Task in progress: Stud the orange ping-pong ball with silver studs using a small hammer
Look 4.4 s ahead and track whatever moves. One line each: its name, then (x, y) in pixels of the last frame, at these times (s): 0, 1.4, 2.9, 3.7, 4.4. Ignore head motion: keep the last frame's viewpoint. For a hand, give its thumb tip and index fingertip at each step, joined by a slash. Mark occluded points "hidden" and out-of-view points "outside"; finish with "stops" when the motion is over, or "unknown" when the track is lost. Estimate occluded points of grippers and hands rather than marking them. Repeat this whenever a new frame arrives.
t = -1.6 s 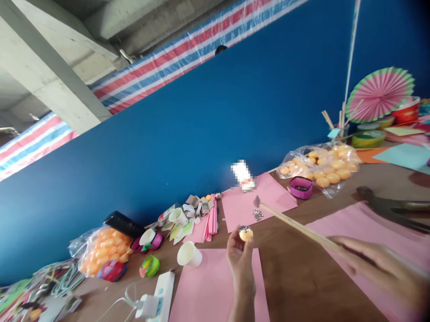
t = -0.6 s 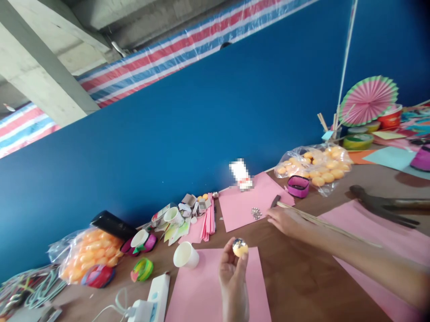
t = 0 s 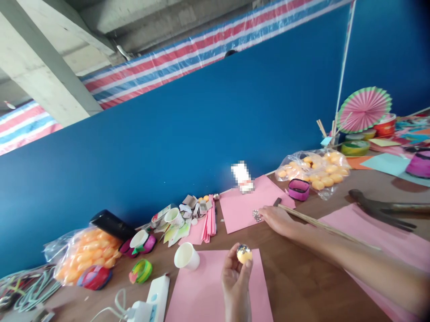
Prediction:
orange ping-pong ball with silver studs: (245, 254) (260, 242) (268, 243) stops
left hand: (246, 258)/(237, 246) (261, 246)/(250, 235) (267, 248)/(258, 235) stops
right hand: (263, 216)/(262, 218) (274, 237)/(276, 246) (279, 240)/(282, 248) (280, 240)/(282, 251) (280, 242)/(283, 252)

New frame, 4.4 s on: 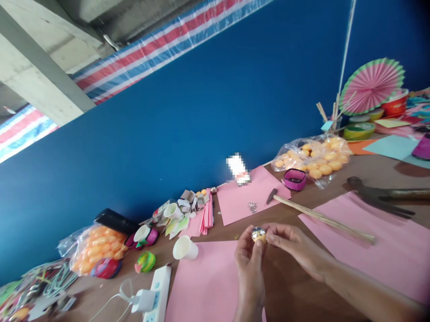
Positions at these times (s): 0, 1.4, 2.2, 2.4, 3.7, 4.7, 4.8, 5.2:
orange ping-pong ball with silver studs: (259, 235) (259, 235) (261, 236) (261, 237) (259, 229) (254, 211) (255, 210) (255, 215)
left hand: (257, 240)/(252, 227) (262, 241)/(253, 226) (262, 239)/(255, 226) (259, 238)/(256, 227) (255, 228)/(257, 223) (253, 214)/(250, 203) (254, 214)/(251, 203) (252, 214)/(254, 206)
right hand: (269, 235)/(272, 244) (268, 236)/(268, 242) (269, 234)/(269, 233) (268, 239)/(266, 232) (263, 231)/(257, 224) (262, 214)/(255, 203) (261, 214)/(255, 204) (261, 217)/(255, 208)

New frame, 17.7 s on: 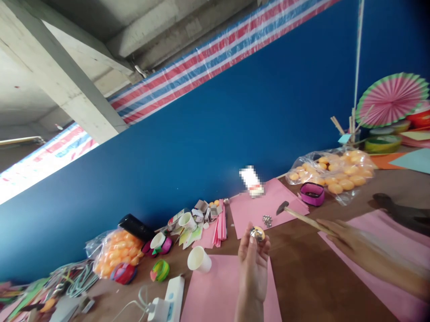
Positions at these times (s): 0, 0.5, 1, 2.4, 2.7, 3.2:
orange ping-pong ball with silver studs: (258, 235) (255, 240) (252, 253) (268, 250) stops
left hand: (253, 238)/(249, 225) (251, 243)/(247, 229) (246, 254)/(245, 244) (263, 250)/(260, 238) (265, 252)/(261, 238) (267, 252)/(263, 239)

